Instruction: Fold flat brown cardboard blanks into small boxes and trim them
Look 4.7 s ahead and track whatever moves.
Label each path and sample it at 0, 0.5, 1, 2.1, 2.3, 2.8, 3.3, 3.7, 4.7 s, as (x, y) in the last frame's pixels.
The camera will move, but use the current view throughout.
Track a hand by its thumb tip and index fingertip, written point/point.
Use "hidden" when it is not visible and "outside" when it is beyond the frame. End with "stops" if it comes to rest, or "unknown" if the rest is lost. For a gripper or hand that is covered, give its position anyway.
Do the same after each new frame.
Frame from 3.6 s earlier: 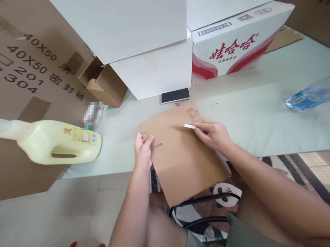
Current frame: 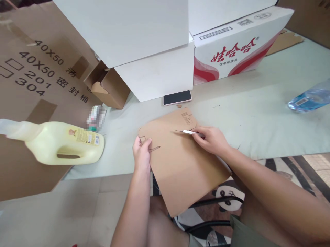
brown cardboard box blank: (183, 160) (182, 160) (183, 160) (184, 162) (184, 162) (183, 161) (183, 160) (178, 157) (182, 131)
white craft knife: (188, 132) (188, 132) (188, 132) (188, 134) (187, 134) (192, 128) (206, 118) (209, 120) (209, 120)
right hand: (194, 134)/(190, 136) (194, 134)/(190, 136) (194, 134)/(191, 137) (192, 135)/(192, 139) (192, 135)/(192, 139) (197, 130)/(195, 131) (211, 124)/(205, 118) (195, 133)/(193, 127) (205, 121)/(209, 109)

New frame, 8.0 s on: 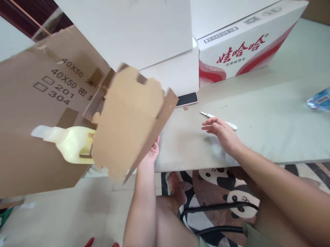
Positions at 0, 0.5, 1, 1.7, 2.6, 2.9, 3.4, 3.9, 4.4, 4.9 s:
brown cardboard box blank: hidden (169, 136) (174, 117) (187, 128) (144, 109) (141, 109) (136, 112) (128, 110) (121, 113) (166, 117)
right hand: (210, 123)/(207, 124) (216, 125)/(211, 112) (235, 113)/(214, 113) (226, 114)/(205, 116) (211, 126)/(205, 117) (210, 126)/(204, 120) (209, 126)/(204, 121) (210, 125)/(204, 121) (209, 126)/(203, 122) (220, 123)/(209, 119)

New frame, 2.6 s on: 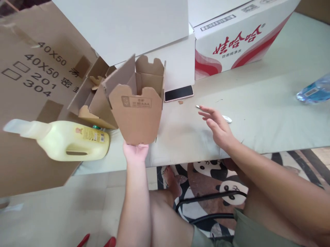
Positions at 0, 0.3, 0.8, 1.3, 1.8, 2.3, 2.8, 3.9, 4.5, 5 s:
brown cardboard box blank: (137, 102) (133, 102) (128, 105) (119, 103) (110, 106) (160, 110) (169, 103) (171, 118) (167, 113) (167, 114)
left hand: (127, 131)/(132, 124) (128, 131)/(132, 126) (130, 134)/(132, 126) (131, 134)/(135, 126) (125, 132)/(134, 124) (127, 132)/(133, 131) (141, 130)/(139, 128) (146, 131)/(142, 131) stops
right hand: (206, 119)/(200, 110) (205, 119)/(199, 112) (205, 118)/(199, 114) (206, 118)/(199, 114) (205, 118)/(199, 114) (215, 115)/(204, 111) (203, 121)/(205, 108) (203, 125)/(203, 129) (212, 123)/(197, 120) (213, 123)/(196, 118)

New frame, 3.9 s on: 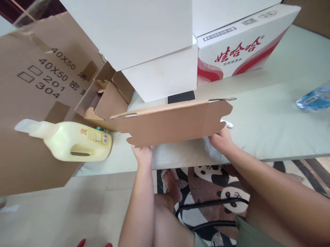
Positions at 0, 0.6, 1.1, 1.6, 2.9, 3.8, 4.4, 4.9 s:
brown cardboard box blank: (174, 121) (171, 117) (170, 118) (171, 119) (171, 122) (168, 125) stops
left hand: (149, 134)/(146, 134) (150, 135)/(148, 133) (150, 135)/(146, 132) (149, 136)/(145, 132) (147, 134)/(142, 131) stops
right hand: (205, 129)/(205, 133) (214, 128)/(200, 124) (216, 127)/(199, 123) unknown

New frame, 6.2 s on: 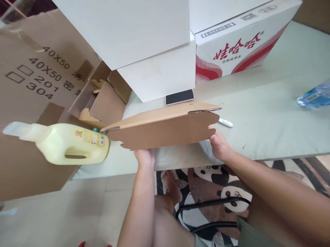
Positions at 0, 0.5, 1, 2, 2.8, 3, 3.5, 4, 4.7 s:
brown cardboard box blank: (165, 127) (165, 127) (165, 127) (165, 127) (165, 127) (165, 127) (165, 126) (146, 133) (143, 115)
left hand: (141, 134)/(138, 130) (140, 134)/(138, 130) (140, 134)/(138, 131) (140, 134)/(138, 130) (139, 134)/(138, 131) (140, 134)/(138, 131) (141, 134)/(137, 131) (126, 135)/(133, 131) (150, 139)/(147, 140)
right hand: (210, 135)/(197, 132) (211, 135)/(197, 131) (210, 135)/(197, 132) (209, 135)/(197, 132) (209, 135)/(197, 132) (209, 136)/(197, 132) (209, 137)/(198, 126) (195, 132)/(196, 120) (190, 139)/(186, 132)

